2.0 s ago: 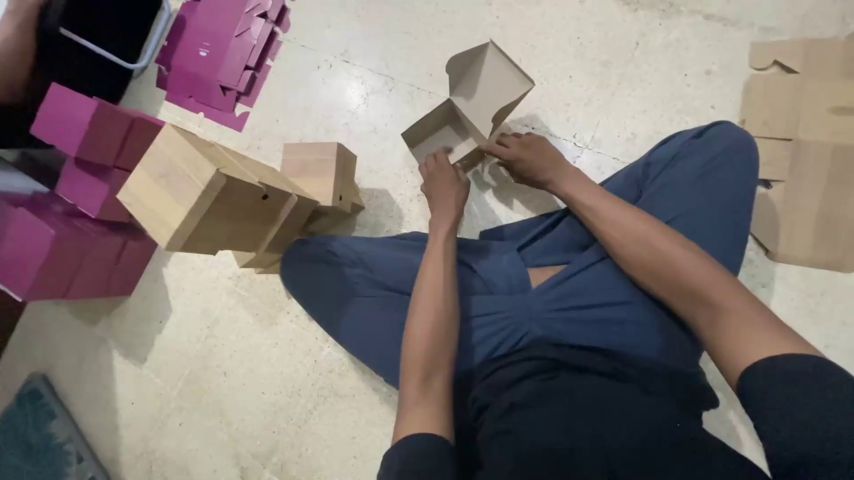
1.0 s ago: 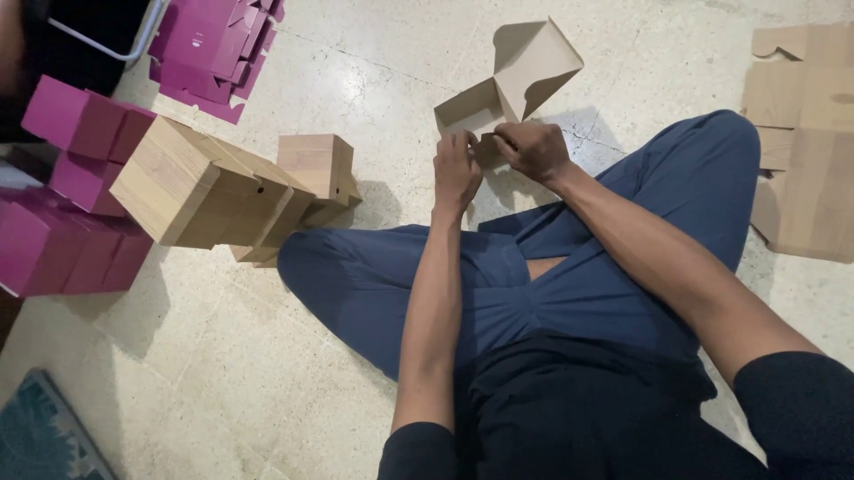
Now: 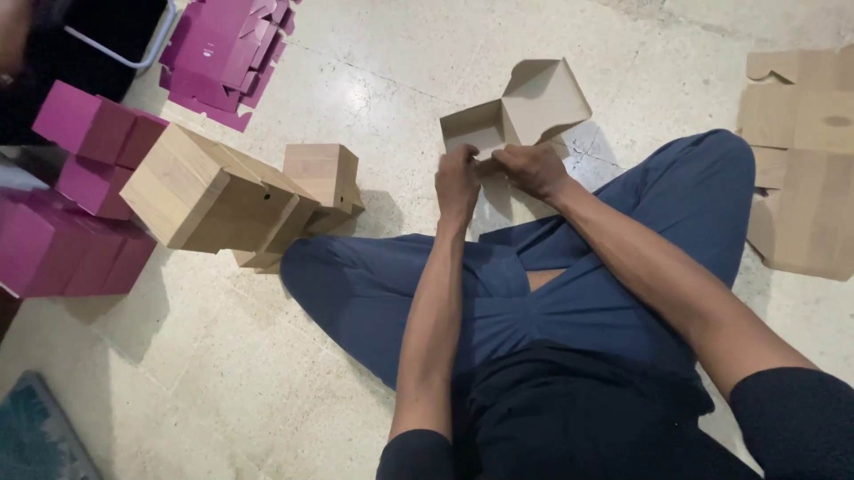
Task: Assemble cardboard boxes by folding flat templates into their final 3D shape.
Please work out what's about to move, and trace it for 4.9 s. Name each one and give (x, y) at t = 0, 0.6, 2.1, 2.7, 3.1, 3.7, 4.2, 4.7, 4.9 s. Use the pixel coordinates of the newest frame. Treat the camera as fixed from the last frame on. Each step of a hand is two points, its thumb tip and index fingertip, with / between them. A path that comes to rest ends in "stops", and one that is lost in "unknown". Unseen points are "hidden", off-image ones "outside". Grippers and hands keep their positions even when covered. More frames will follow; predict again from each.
wood-patterned cardboard box: (502, 124) (487, 118) (499, 124) (506, 122) (509, 175) (499, 158) (509, 161) (509, 183) (514, 188)
left hand: (473, 162)/(476, 153) (467, 155)/(463, 158) (480, 153)/(447, 144) (432, 145)/(439, 147) (484, 169)/(447, 124) (494, 154)/(439, 125) (505, 155)/(444, 125) (500, 141)/(508, 141) (503, 157)/(505, 138)
right hand: (497, 157)/(505, 163) (502, 145)/(508, 143) (485, 153)/(486, 147) (528, 144)/(532, 120) (530, 172)/(522, 155) (513, 160)/(514, 157) (514, 161)/(513, 175) (512, 176)/(506, 180) (516, 181)/(510, 180)

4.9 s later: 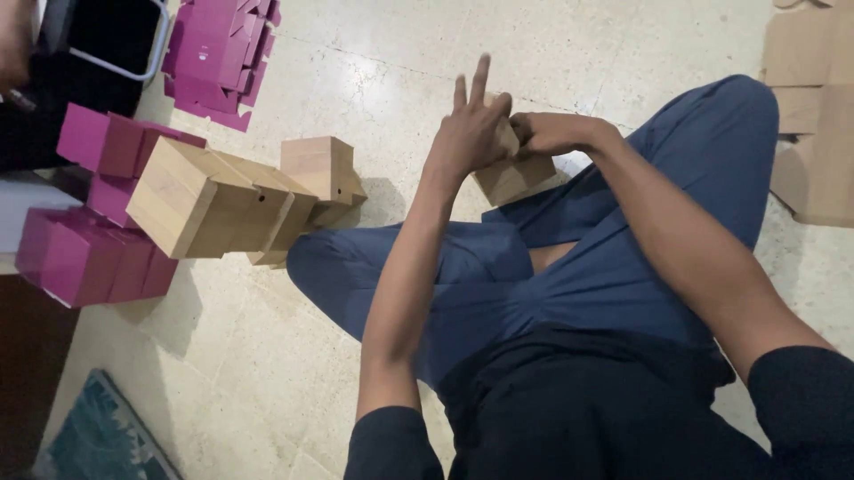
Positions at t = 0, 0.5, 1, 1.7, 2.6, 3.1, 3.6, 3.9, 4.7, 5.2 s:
wood-patterned cardboard box: (516, 165) (516, 161) (508, 155) (502, 150) (502, 155) (501, 154) (498, 147) stops
left hand: (502, 132)/(502, 112) (497, 160)/(522, 115) (487, 152)/(482, 134) (513, 193)/(492, 154) (499, 182)/(489, 156) (499, 168)/(487, 162) (483, 174)/(482, 153) (498, 166)/(480, 157) (509, 165)/(482, 154) (506, 168)/(506, 151)
right hand: (517, 158)/(512, 157) (515, 149)/(508, 143) (502, 141)/(519, 153) (483, 127)/(495, 137) (466, 137)/(495, 147) (459, 128)/(482, 145) (489, 133)/(485, 79) (484, 141)/(484, 115) (482, 112)/(497, 87) (505, 134)/(492, 113)

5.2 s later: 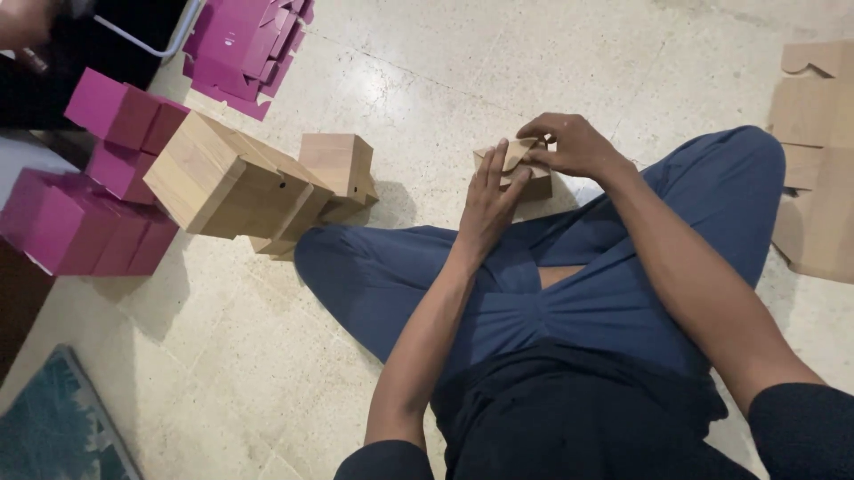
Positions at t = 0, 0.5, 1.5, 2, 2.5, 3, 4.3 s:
wood-patterned cardboard box: (518, 168) (526, 169) (527, 178) (533, 173) (530, 170) (523, 167) (501, 134)
left hand: (524, 189)/(527, 172) (528, 201)/(526, 165) (529, 201)/(524, 158) (536, 194)/(520, 167) (533, 191)/(519, 163) (521, 184)/(505, 166) (497, 166)/(448, 134)
right hand: (529, 156)/(519, 134) (528, 161)/(516, 145) (529, 162)/(509, 107) (535, 163)/(513, 102) (513, 159)/(511, 132) (524, 162)/(510, 138) (533, 162)/(529, 95)

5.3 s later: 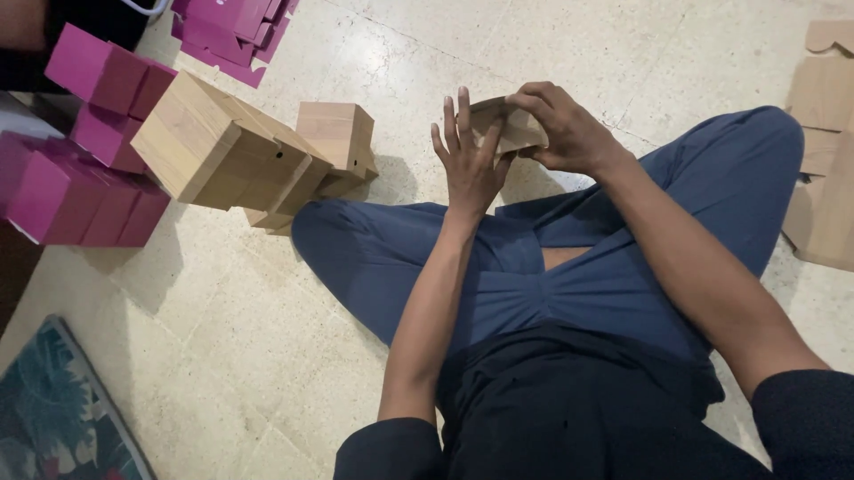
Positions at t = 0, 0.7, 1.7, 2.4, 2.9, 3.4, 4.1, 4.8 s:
wood-patterned cardboard box: (507, 129) (512, 145) (515, 139) (506, 137) (496, 118) (504, 115) (481, 108) (502, 112)
left hand: (519, 143)/(505, 110) (515, 155)/(515, 117) (531, 159)/(506, 126) (520, 157)/(475, 113) (479, 149)/(448, 87) (498, 149)/(463, 96) (479, 133)/(434, 107) (482, 135)/(467, 106)
right hand: (516, 153)/(509, 99) (509, 124)/(509, 118) (518, 121)/(515, 108) (512, 172)/(503, 104) (530, 143)/(530, 85) (539, 124)/(525, 71) (497, 132)/(522, 71) (542, 117)/(543, 88)

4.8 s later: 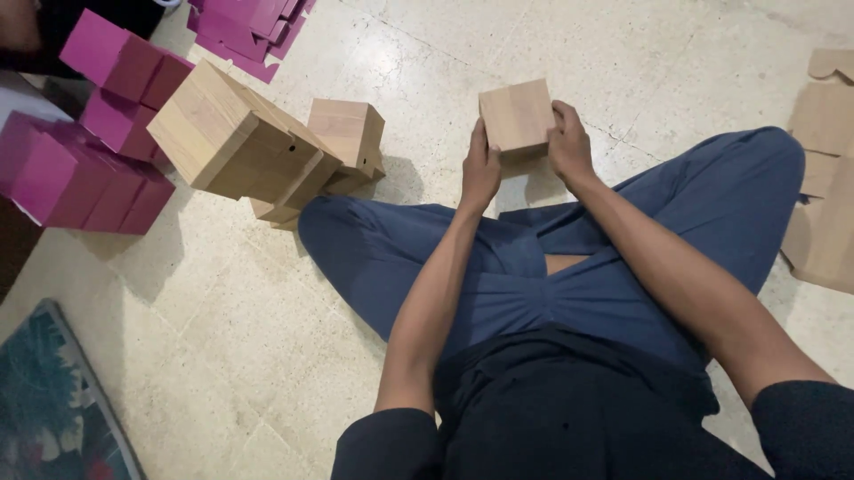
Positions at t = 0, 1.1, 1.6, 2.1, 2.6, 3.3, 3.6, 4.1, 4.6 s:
wood-patterned cardboard box: (516, 120) (401, 97) (396, 114) stops
flat wood-patterned box template: (827, 167) (827, 167) (827, 167) (827, 167) outside outside (727, 141) (540, 121) (504, 117)
left hand: (494, 142)/(481, 113) (416, 140)/(395, 146) (466, 146)/(466, 130) (529, 142)/(535, 135) (523, 158)/(524, 146) (540, 152)/(502, 120) (503, 145)/(488, 111) (479, 155)/(475, 145) (472, 165)/(469, 149)
right hand: (554, 128)/(556, 100) (412, 106)/(414, 83) (612, 79)/(617, 62) (840, 280)/outside (851, 211)/outside outside (817, 30)/(771, 44) (672, 59)/(644, 95) (539, 206)/(517, 162)

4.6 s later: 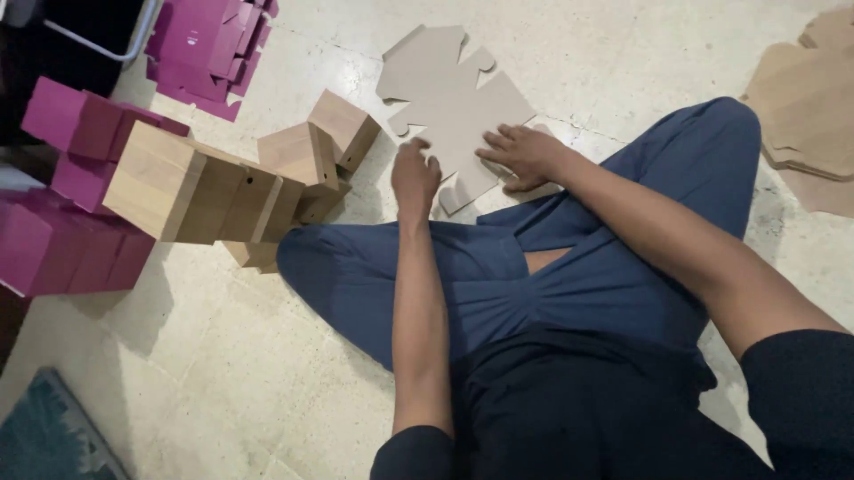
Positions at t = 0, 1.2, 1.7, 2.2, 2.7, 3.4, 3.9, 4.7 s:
flat wood-patterned box template: (454, 109) (473, 100) (468, 100) (474, 93) (474, 91) (473, 83) (487, 86) (496, 90)
left hand: (431, 160)/(426, 145) (472, 202)/(477, 132) (462, 145)/(447, 129) (483, 177)/(486, 153) (472, 184)/(473, 159) (481, 153)/(482, 150) (513, 162)/(520, 140) (522, 158)/(521, 131)
right hand: (503, 190)/(476, 151) (514, 185)/(482, 165) (515, 122)/(510, 87) (517, 193)/(493, 157) (528, 172)/(526, 138) (517, 99)/(528, 120) (562, 99)/(565, 56) (557, 159)/(522, 116)

